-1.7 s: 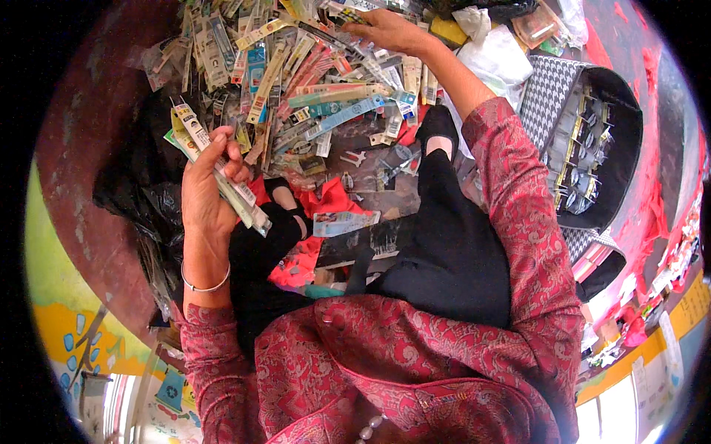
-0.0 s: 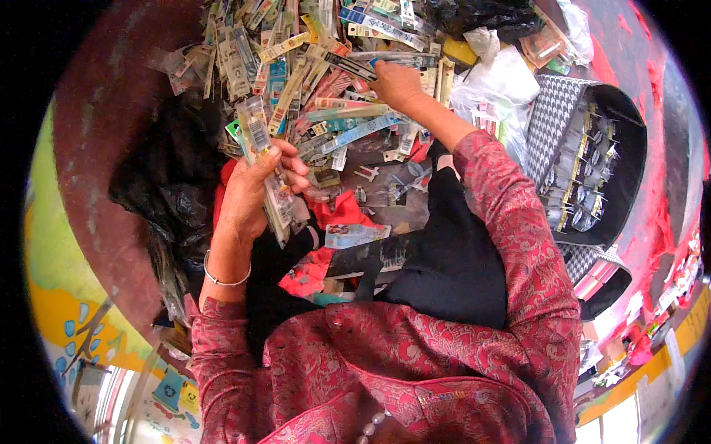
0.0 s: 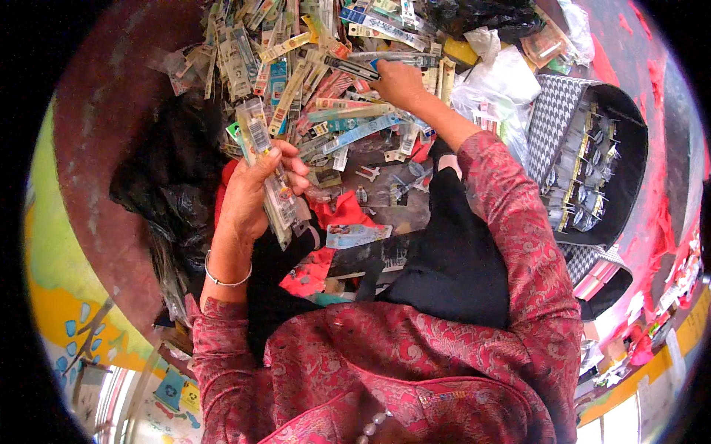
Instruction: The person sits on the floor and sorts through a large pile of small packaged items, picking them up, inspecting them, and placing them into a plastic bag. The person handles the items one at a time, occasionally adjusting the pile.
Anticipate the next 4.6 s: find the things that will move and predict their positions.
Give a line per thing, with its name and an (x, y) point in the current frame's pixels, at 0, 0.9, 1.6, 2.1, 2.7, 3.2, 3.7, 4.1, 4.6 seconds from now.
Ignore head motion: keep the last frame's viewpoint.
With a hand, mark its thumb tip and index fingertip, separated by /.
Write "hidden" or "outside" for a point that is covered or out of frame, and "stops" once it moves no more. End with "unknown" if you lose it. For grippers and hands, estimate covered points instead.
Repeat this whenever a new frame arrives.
bundle of pen refill packets: (265, 170) (256, 166) (254, 175) (260, 177) (270, 177) (247, 173) stops
black and white refill packet: (353, 68) (268, 138) (266, 163) (271, 166) (279, 167) (256, 170) stops
clear refill packet with white patterned label: hidden (392, 61) (392, 61) (388, 63) (311, 149) (281, 166) (261, 176) stops
light blue refill packet: (359, 132) (359, 132) (359, 132) (359, 132) (359, 132) (359, 132) (359, 132) (358, 103) (357, 74)
teal and white refill packet: (344, 124) (344, 124) (344, 124) (344, 124) (344, 124) (344, 124) (349, 115) (352, 109) (356, 101)
left hand: (274, 146)/(289, 148) (240, 133)/(261, 117) (251, 142)/(265, 135) (259, 143)/(272, 139) (274, 138)/(286, 140) (261, 144)/(261, 144) (244, 145)/(260, 137) (248, 147)/(253, 130) (251, 147)/(255, 134)
right hand: (372, 82)/(382, 71) (317, 158)/(324, 180) (319, 160)/(336, 180) (372, 80)/(381, 79) (311, 139)/(327, 141) (297, 190)/(314, 195) (345, 130)/(354, 125) (373, 110)/(367, 100) (362, 97)/(362, 97)

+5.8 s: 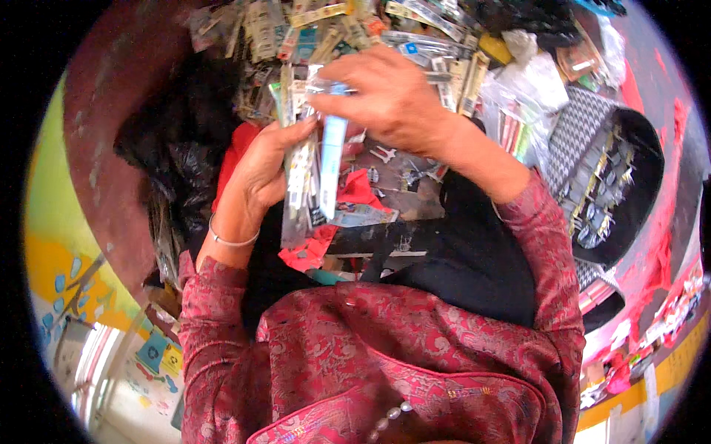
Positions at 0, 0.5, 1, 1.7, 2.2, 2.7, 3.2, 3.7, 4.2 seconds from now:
bundle of pen refill packets: (300, 150) (284, 147) (287, 142) (290, 134) (295, 131) (286, 132) (275, 145) (210, 169) (320, 258)
light blue refill packet: (332, 150) (299, 137) (300, 129) (298, 122) hidden hidden hidden hidden hidden
teal and white refill packet: hidden (381, 79) (362, 70) (355, 84) (309, 125) (293, 130) (283, 140) (298, 207) (316, 269)
white wiping cloth: (520, 46) (520, 46) (520, 46) (520, 46) (520, 46) (524, 41) (577, 36) (144, 337) (260, 293)
left hand: (310, 116)/(329, 115) (296, 122)/(310, 119) (293, 110)/(305, 108) (300, 102)/(304, 101) (306, 109)/(311, 102) (295, 105)/(303, 95) (285, 108)/(286, 92) (244, 190)/(276, 143) (353, 277)/(370, 255)
right hand: (350, 111)/(324, 102) (391, 52)/(391, 41) (378, 85)/(391, 76) (356, 101)/(367, 129) (316, 143)/(339, 172) (513, 42)/(533, 39) (540, 20)/(557, 18) (193, 267)/(135, 208) (330, 208)/(334, 152)

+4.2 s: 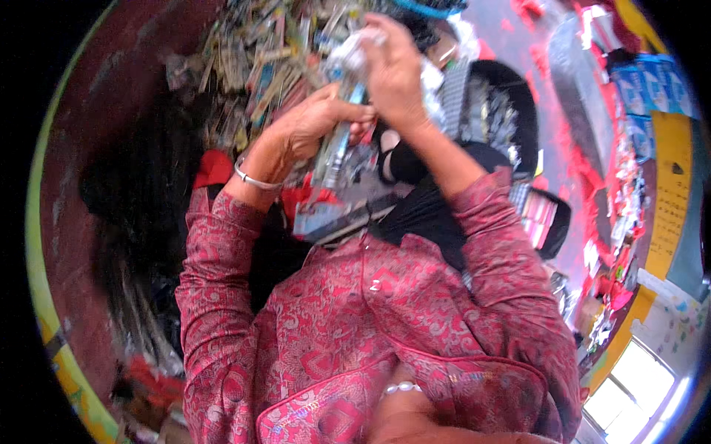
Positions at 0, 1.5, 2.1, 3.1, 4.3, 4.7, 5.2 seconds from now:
bundle of pen refill packets: (341, 122) (335, 152) (346, 124) (336, 122) (328, 98) (329, 103) (325, 110)
black and white refill packet: hidden hidden (351, 134) (339, 129) (325, 106) (321, 110) hidden
teal and white refill packet: (340, 128) (332, 147) (337, 115) (325, 119) (312, 99) stops
white wiping cloth: (355, 50) (383, 124) (389, 105) (387, 47) (375, 97) (381, 99) (338, 70)
left hand: (367, 118)/(372, 108) (322, 133)/(360, 142) (362, 136)/(369, 122) (356, 133)/(364, 113) (344, 109)/(347, 102) (339, 113)/(349, 96) (347, 117)/(345, 96)
right hand: (368, 44)/(365, 36) (334, 85)/(321, 89) (355, 61)/(348, 64) (374, 33)/(382, 20) (347, 72)/(342, 67) (353, 65)/(352, 67) (330, 72)/(336, 55)

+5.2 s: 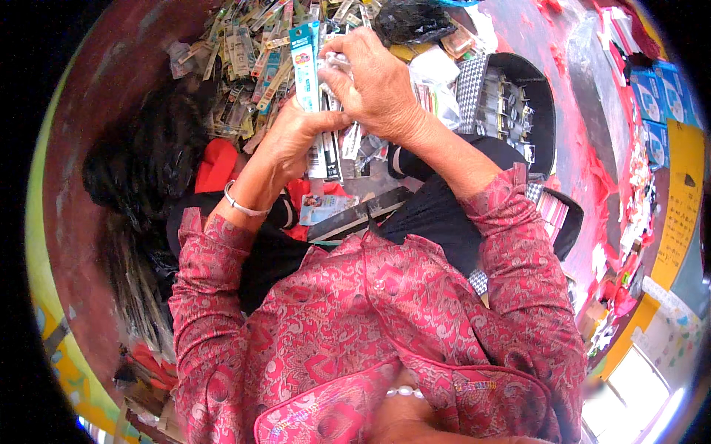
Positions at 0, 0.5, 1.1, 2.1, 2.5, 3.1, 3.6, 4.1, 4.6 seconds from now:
bundle of pen refill packets: (325, 105) (317, 97) (331, 119) (347, 125) (345, 112) (342, 102) (336, 107) (330, 94) (311, 85)
black and white refill packet: hidden hidden hidden (338, 125) (343, 109) (344, 96) (340, 94) (336, 91) (312, 80)
light blue refill packet: hidden hidden hidden (337, 116) (339, 92) (333, 91) (326, 88) (319, 84) (297, 76)
teal and white refill packet: (310, 100) (301, 100) (318, 112) (326, 122) (313, 108) (315, 106) (316, 101) (309, 105) (291, 96)
white wiping cloth: (337, 67) (406, 23) (325, 69) (422, 84) (423, 81) (413, 53) (330, 64) (388, 43) (418, 33)
left hand: (350, 114)/(348, 90) (339, 109)/(345, 86) (352, 120)/(354, 94) (350, 158)/(369, 125) (339, 119)/(353, 108) (348, 123)/(354, 106) (349, 120)/(350, 102) (345, 113)/(344, 93) (333, 103)/(335, 80)
right hand: (330, 65)/(337, 46) (396, 13)/(403, 12) (323, 63)/(325, 44) (362, 68)/(355, 67) (362, 58)/(362, 62) (389, 16)/(387, 25) (326, 54)/(334, 41) (369, 31)/(379, 21) (414, 6)/(417, 13)

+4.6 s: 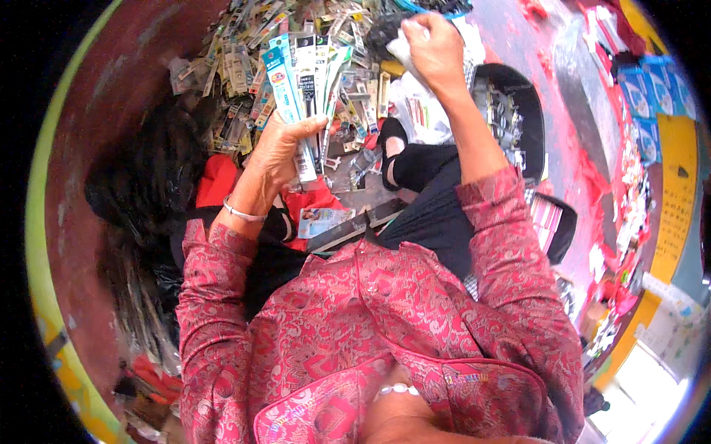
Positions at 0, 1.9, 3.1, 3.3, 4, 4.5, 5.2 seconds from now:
bundle of pen refill packets: (308, 102) (326, 115) (300, 111) (315, 117) (303, 107) (319, 101) (307, 107)
black and white refill packet: (309, 98) (329, 107) hidden hidden hidden hidden hidden
teal and white refill packet: (290, 113) (308, 121) hidden hidden hidden hidden hidden
white wiping cloth: (405, 50) hidden hidden hidden (388, 77) (366, 118) (360, 122)
left hand: (328, 119)/(330, 97) (341, 132)/(344, 110) (328, 118)/(318, 61) (292, 89)/(323, 96) (323, 124)/(331, 123) (330, 120)/(337, 125) (313, 108)/(328, 110)
right hand: (401, 24)/(403, 31) (368, 26)/(374, 23) (342, 87)/(341, 78) (344, 73)/(343, 67) (366, 64)/(379, 33) (331, 81)/(342, 87) (326, 85)/(325, 91)

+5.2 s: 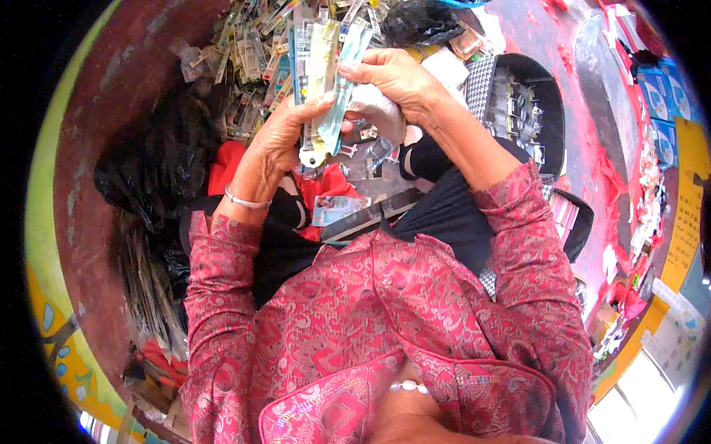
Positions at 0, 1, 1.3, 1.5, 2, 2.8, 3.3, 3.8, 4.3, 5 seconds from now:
bundle of pen refill packets: (322, 94) (310, 87) (311, 87) (305, 89) (299, 86) (300, 80) (315, 84) (293, 78) (320, 84) (302, 92)
white wiping cloth: (378, 111) (333, 102) (389, 50) (412, 40) (400, 51) (351, 59) (377, 38) (359, 61) (381, 47) (420, 9)
left hand: (328, 95)/(344, 97) (336, 111)/(337, 95) (339, 116)/(338, 101) (332, 106)/(330, 97) (326, 110)/(326, 99) (331, 94)/(327, 79) (345, 110)/(343, 95) (320, 86)/(321, 76) (349, 101)/(349, 84) (327, 100)/(332, 87)
right hand: (342, 72)/(341, 78) (322, 82)/(331, 71) (392, 20)/(401, 18) outside/(429, 7) (408, 30)/(408, 26) (343, 70)/(352, 44) (369, 45)/(370, 25) (368, 46)/(357, 39) (360, 55)/(361, 39) (400, 4)/(405, 3)

